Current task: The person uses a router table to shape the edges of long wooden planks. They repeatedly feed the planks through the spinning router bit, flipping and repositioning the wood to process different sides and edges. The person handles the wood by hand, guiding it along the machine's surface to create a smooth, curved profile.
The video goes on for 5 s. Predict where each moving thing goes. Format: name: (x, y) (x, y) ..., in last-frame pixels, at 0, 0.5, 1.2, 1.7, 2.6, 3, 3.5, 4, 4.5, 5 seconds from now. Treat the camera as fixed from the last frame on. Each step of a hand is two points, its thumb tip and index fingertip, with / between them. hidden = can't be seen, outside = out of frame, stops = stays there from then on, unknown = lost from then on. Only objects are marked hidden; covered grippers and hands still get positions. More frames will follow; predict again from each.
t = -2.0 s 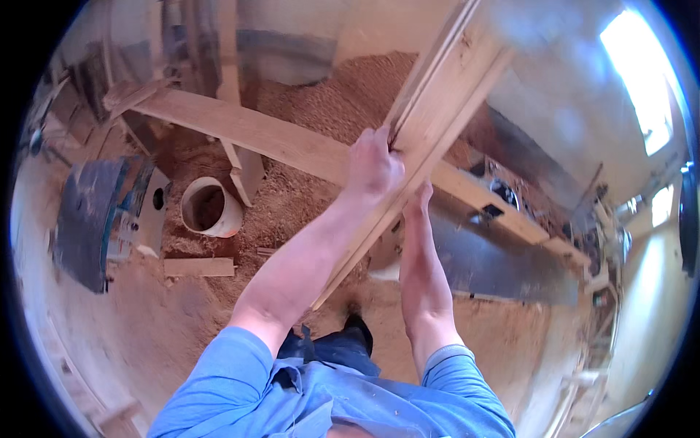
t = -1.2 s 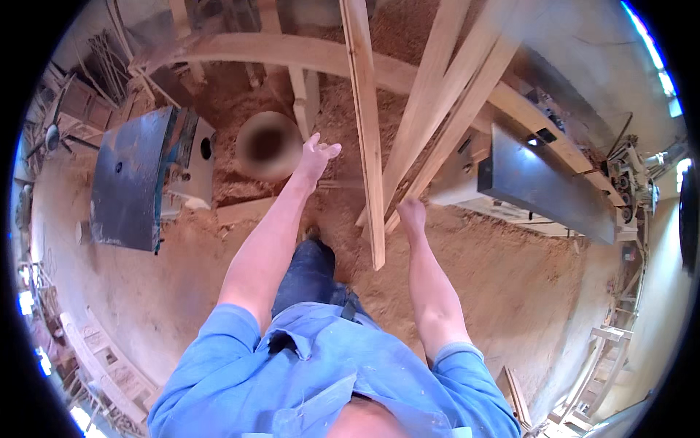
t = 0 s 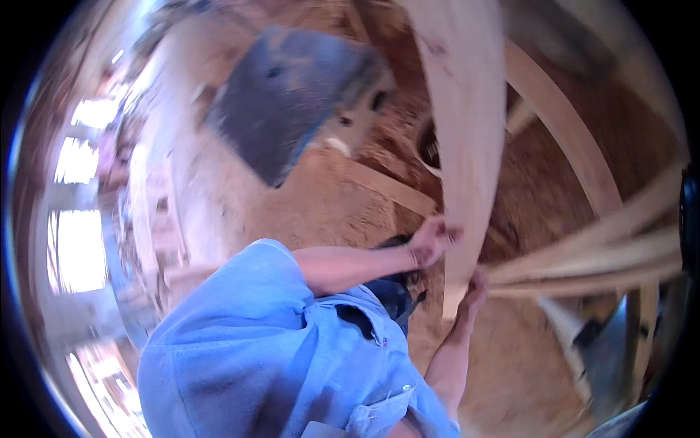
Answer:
long pale wooden plank: (470, 142) (305, 183) (263, 128) (274, 126) (285, 159) (279, 142) (271, 116) (290, 134) (286, 130) (268, 102)
left hand: (460, 234)/(463, 226) (259, 144)/(253, 142) (244, 70)/(238, 64) (256, 68)/(250, 63) (265, 96)/(259, 87) (261, 84)/(255, 75) (250, 65)/(245, 59) (273, 87)/(262, 78) (274, 89)/(260, 81) (256, 66)/(247, 63)
right hand: (481, 273)/(472, 263) (413, 251)/(412, 269) (309, 182)/(315, 202) (328, 203)/(332, 225) (352, 268)/(354, 284) (345, 237)/(349, 257) (321, 163)/(338, 168) (391, 242)/(394, 256) (390, 229)/(397, 241) (349, 153)/(356, 167)

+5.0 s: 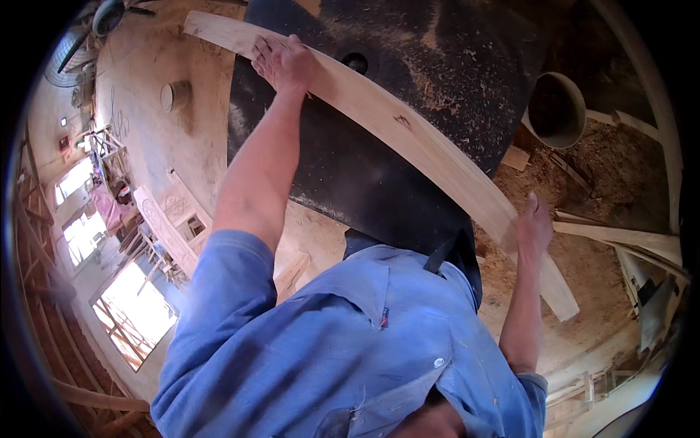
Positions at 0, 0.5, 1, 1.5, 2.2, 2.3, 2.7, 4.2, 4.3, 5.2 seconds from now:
long pale wooden plank: (383, 115) (417, 135) (400, 122) (361, 94) (292, 116) (299, 115) (314, 153) hidden hidden (438, 201)
left hand: (294, 36)/(264, 35) (377, 75)/(333, 68) (340, 60)/(298, 58) (271, 45)/(244, 52) (195, 142)/(196, 149) (196, 148)/(199, 153) (211, 226)/(221, 225) unknown
right hand: (533, 194)/(530, 202) (583, 305)/(584, 307) (584, 280)/(578, 288) (599, 230)/(611, 243) (523, 65)/(550, 49) (516, 59)/(541, 41) (407, 41)/(416, 4) unknown

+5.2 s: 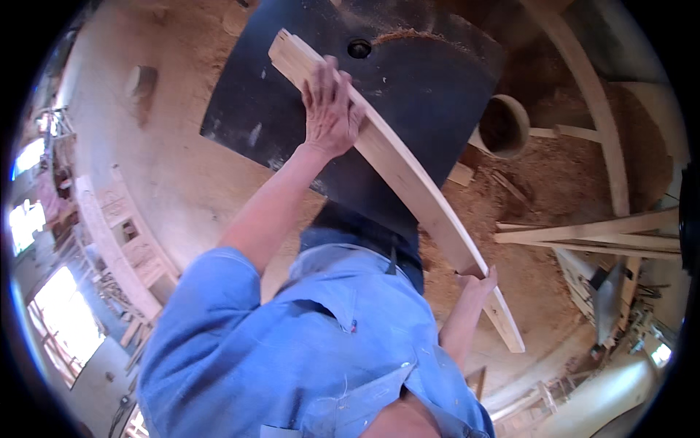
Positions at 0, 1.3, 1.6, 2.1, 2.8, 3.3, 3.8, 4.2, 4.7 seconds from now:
long pale wooden plank: (410, 181) (423, 192) (426, 195) (423, 174) (394, 133) (369, 97) (398, 126) (397, 131) (385, 121)
left hand: (361, 105)/(343, 72) (358, 69)/(343, 51) (364, 70)/(346, 53) (331, 45)/(316, 32) (284, 17)/(273, 7) (240, 0)/outside (370, 59)/(337, 45) (362, 57)/(329, 42) (338, 39)/(307, 29)
right hand: (496, 265)/(485, 263) (486, 305)/(481, 297) (489, 308)/(483, 298) (506, 298)/(500, 287) (518, 280)/(509, 273) (506, 246)/(499, 235) (512, 283)/(508, 272) (526, 287)/(523, 282) (545, 289)/(539, 303)

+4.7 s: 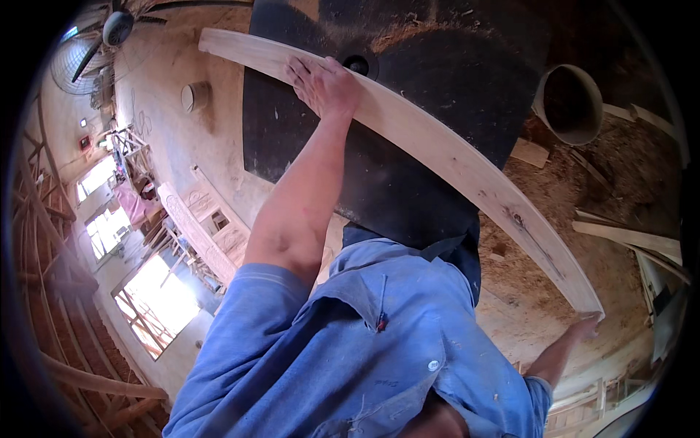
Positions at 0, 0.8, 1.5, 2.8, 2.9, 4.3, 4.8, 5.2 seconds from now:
long pale wooden plank: (413, 131) (388, 118) (353, 93) (301, 100) (298, 103) (283, 206) (456, 428) outside
left hand: (329, 58)/(297, 56) (285, 45)/(262, 45) (253, 37)/(237, 43) (221, 104)/(216, 114) (218, 109)/(213, 119) (213, 234)/(210, 200) unknown
right hand: (601, 312)/(594, 324) (607, 298)/(599, 303) (608, 263)/(598, 262) (550, 87)/(579, 78) (542, 80)/(570, 69) (423, 212)/(399, 173) unknown

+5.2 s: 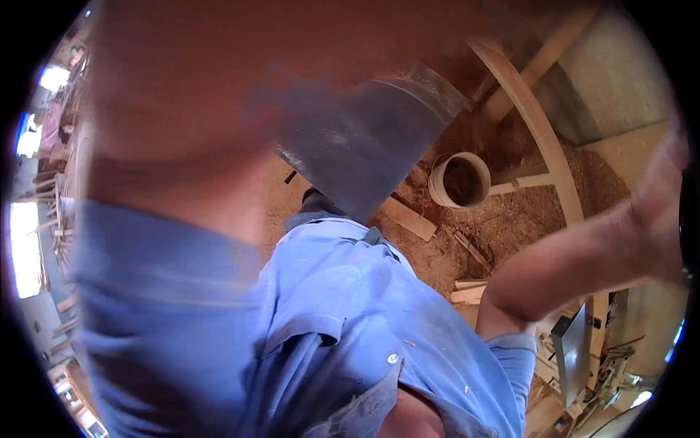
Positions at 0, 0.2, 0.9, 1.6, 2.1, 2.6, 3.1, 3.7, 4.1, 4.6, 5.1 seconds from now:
long pale wooden plank: (511, 67) (527, 69) (347, 133) (375, 178) (364, 201) (354, 202) (352, 200) (350, 196) (351, 186) (358, 180) (353, 172)

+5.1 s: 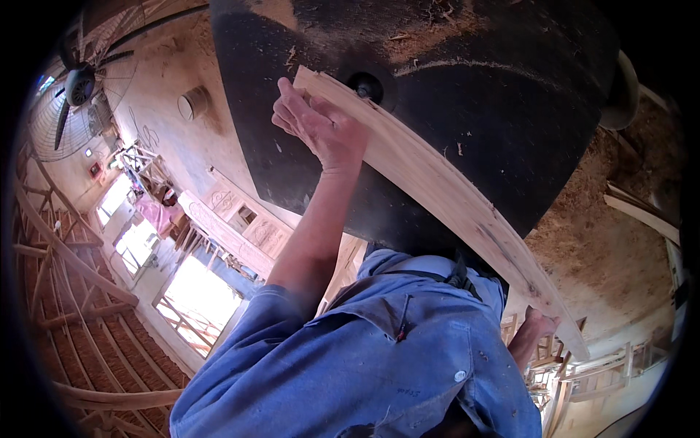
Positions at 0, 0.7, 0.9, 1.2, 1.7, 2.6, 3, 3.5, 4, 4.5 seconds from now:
long pale wooden plank: (448, 199) (449, 199) (444, 196) (434, 190) (434, 187) (440, 195) (429, 185) (446, 195) (414, 176) (455, 224)
left hand: (318, 104)/(285, 80) (312, 106)/(277, 85) (315, 106)/(279, 84) (287, 93)/(253, 76) (251, 78)/(219, 68) (256, 65)/(232, 63) (233, 60)/(221, 57) (219, 57)/(200, 60) (210, 51)/(188, 59) (205, 89)/(176, 106)
right hand: (561, 316)/(557, 300) (564, 310)/(560, 293) (562, 312)/(558, 296) (562, 311)/(557, 293) (565, 308)/(559, 284) (577, 321)/(572, 306) (579, 316)/(573, 298) (579, 316)/(573, 294) (573, 309)/(568, 286) (577, 319)/(572, 295)

